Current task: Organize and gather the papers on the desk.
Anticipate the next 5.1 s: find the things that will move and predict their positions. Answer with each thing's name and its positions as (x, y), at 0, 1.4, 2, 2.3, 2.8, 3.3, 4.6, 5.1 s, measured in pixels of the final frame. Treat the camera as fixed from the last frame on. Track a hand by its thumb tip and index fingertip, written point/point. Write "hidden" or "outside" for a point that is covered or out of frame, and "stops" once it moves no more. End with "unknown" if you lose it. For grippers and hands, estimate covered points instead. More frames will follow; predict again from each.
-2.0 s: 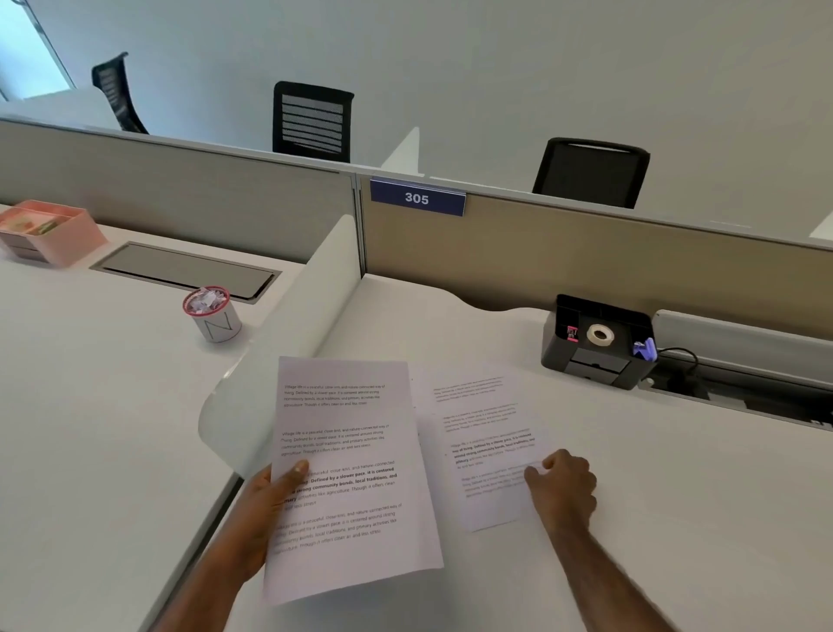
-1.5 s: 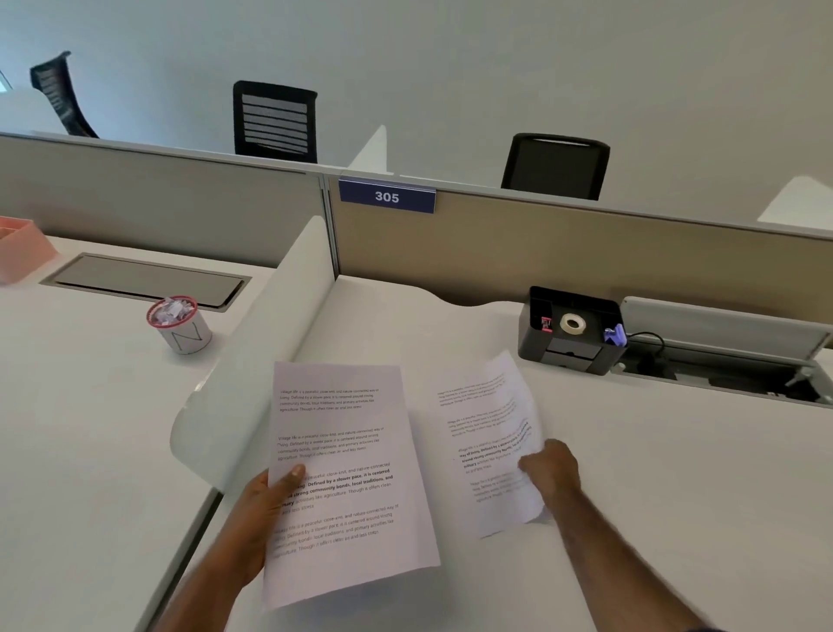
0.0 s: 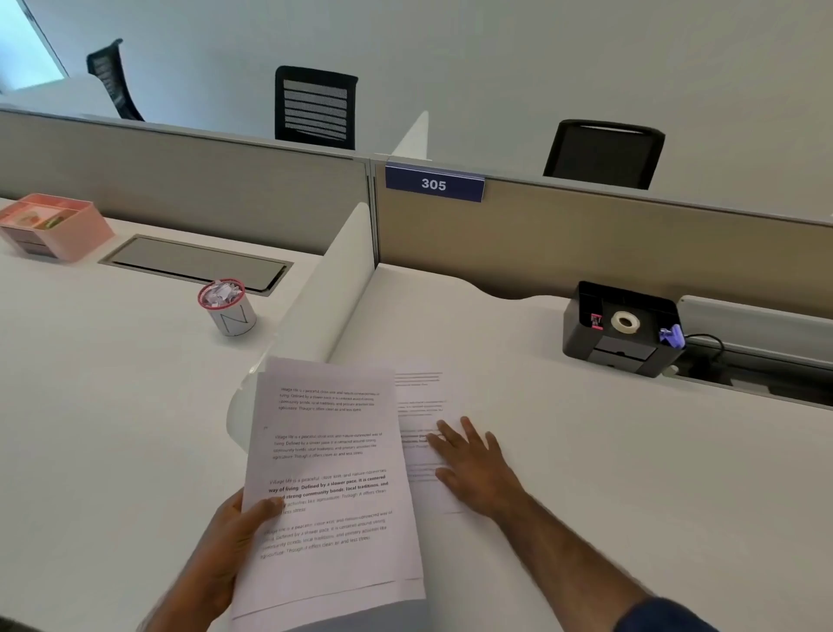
stack of printed papers: (328, 489) (436, 498) (453, 511) (429, 524) (498, 511) (649, 523) (722, 548) (732, 555)
printed paper sheet: (427, 437) (584, 476) (609, 459) (510, 497) hidden hidden hidden hidden
left hand: (283, 509)/(292, 491) (396, 505)/(399, 488) (413, 511)/(419, 493) (411, 470)/(434, 481) (449, 493)/(455, 483) (612, 517)/(607, 498) (693, 519)/(680, 499) (702, 529)/(689, 502)
right hand: (440, 467)/(432, 432) (657, 515)/(665, 500) (670, 535)/(686, 522) (576, 556)/(585, 545) (583, 559)/(611, 558) (704, 551)/(695, 521) (782, 565)/(775, 543) (803, 573)/(784, 524)

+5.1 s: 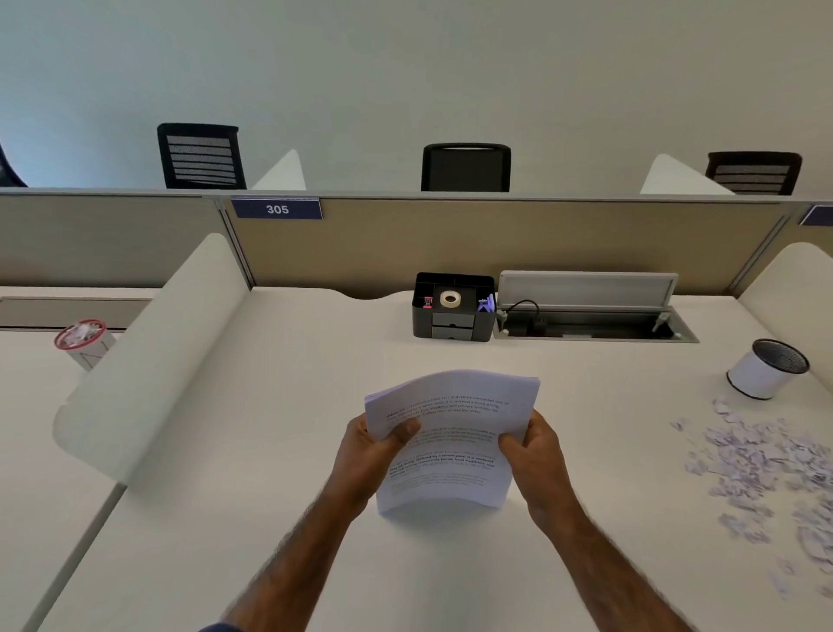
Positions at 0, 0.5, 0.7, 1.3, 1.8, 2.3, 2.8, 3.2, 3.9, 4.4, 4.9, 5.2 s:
stack of printed papers: (449, 438) (429, 397) (430, 385) (455, 413) (448, 443) (452, 449) (454, 438) (453, 445) (452, 437) (448, 430) (461, 418) (456, 436)
left hand: (415, 421)/(419, 407) (374, 377)/(379, 361) (382, 371)/(381, 353) (386, 420)/(389, 411) (386, 434)/(388, 416) (387, 440)/(391, 427) (385, 437)/(385, 431) (393, 445)/(389, 435) (425, 390)/(432, 391) (400, 404)/(404, 393) (414, 406)/(412, 425) (419, 431)/(421, 424)
right hand: (499, 440)/(490, 409) (521, 442)/(521, 434) (500, 437)/(502, 408) (531, 423)/(529, 411) (510, 448)/(519, 425) (528, 465)/(525, 442) (529, 459)/(525, 438) (520, 462)/(518, 445) (490, 403)/(472, 406) (501, 421)/(492, 410) (501, 423)/(498, 412) (504, 446)/(498, 420)

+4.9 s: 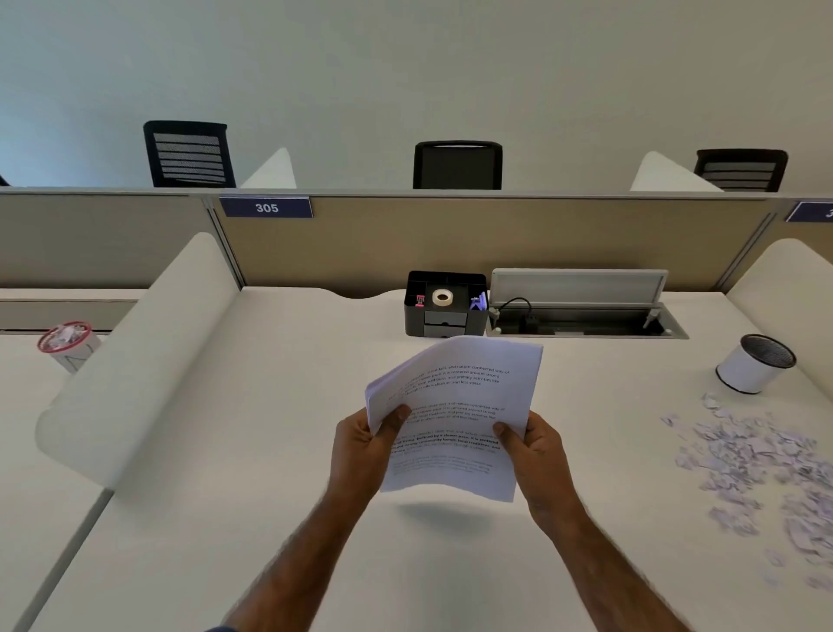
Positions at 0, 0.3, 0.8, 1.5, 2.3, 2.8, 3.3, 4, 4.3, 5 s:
stack of printed papers: (453, 417) (448, 435) (447, 434) (401, 428) (288, 375) (285, 370) (281, 372) (283, 371) (283, 346) (283, 346)
left hand: (405, 406)/(404, 425) (411, 431)/(414, 424) (411, 442)/(414, 425) (360, 431)/(367, 429) (218, 368)/(225, 361) (209, 358)/(216, 351) (210, 356)/(213, 354) (222, 355)/(219, 346) (259, 358)/(252, 341) (460, 397)/(442, 369)
right hand: (493, 421)/(490, 411) (496, 445)/(490, 419) (494, 453)/(480, 430) (452, 445)/(443, 440) (302, 371)/(295, 369) (294, 360)/(288, 358) (293, 358)/(290, 359) (285, 354)/(308, 353) (291, 371)/(321, 346) (487, 419)/(518, 387)

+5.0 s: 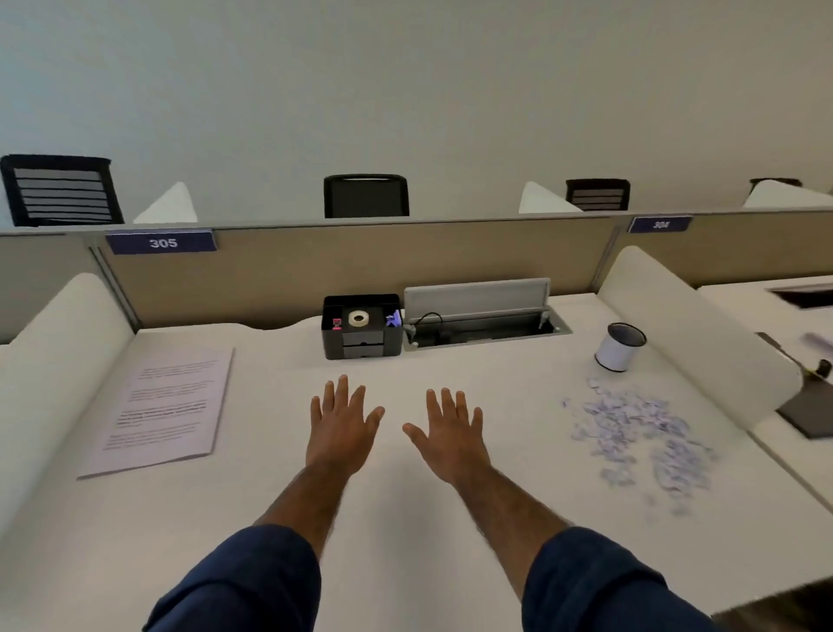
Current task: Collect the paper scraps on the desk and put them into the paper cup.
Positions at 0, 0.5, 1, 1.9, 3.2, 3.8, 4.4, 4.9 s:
pinch of paper scraps: hidden hidden hidden hidden hidden (671, 397) (629, 330) (627, 329)
left hand: (380, 406)/(362, 384) (541, 447)/(514, 416) (608, 442)/(575, 411) (615, 450)/(566, 424) (607, 439)/(563, 415) (602, 440)/(560, 415) (593, 444)/(556, 419) (590, 446)/(554, 421)
right hand: (407, 423)/(433, 390) (589, 462)/(602, 428) (680, 471)/(679, 443) (671, 529)/(642, 483) (682, 468)/(662, 446) (682, 401)/(677, 402) (634, 328)/(633, 331) (628, 329)/(627, 329)

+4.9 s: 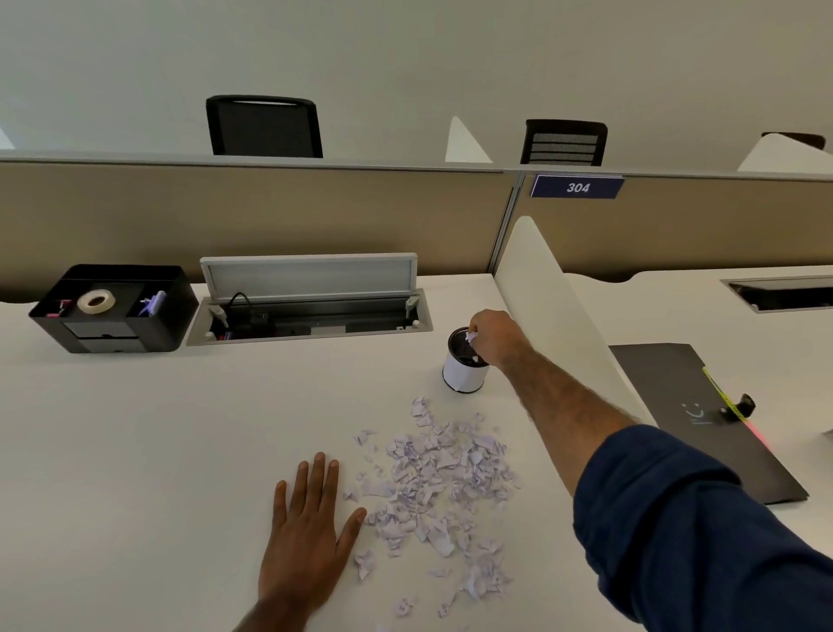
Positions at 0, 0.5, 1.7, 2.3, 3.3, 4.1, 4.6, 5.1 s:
pinch of paper scraps: hidden hidden hidden hidden hidden (468, 516) (485, 345) hidden
left hand: (355, 511)/(330, 465) (353, 509)/(331, 466) (310, 510)/(299, 463) (308, 513)/(299, 464) (365, 507)/(352, 460) stops
right hand: (471, 339)/(474, 338) (490, 331)/(486, 330) (325, 503)/(337, 454) outside/(350, 570) (437, 559)/(453, 503) (470, 518)/(466, 514) (484, 347)/(486, 342) (470, 339)/(461, 340)

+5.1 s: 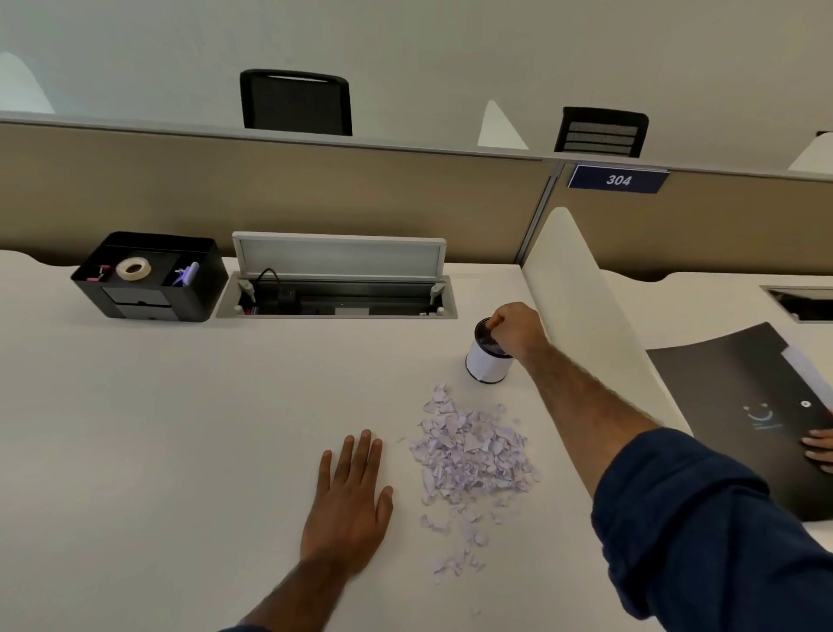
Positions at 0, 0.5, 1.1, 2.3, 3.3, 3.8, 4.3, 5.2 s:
pile of paper scraps: (471, 456) (471, 456) (458, 466) (472, 468) (472, 468) (471, 466) (470, 473) (454, 471)
pinch of paper scraps: hidden hidden hidden (461, 394) (495, 341) hidden hidden hidden
right hand: (497, 329)/(488, 330) (460, 359)/(452, 357) (457, 407)/(438, 395) (467, 400)/(458, 399) (517, 323)/(501, 323) (524, 429)/(518, 424) (449, 591)/(431, 597) (469, 515)/(485, 444)

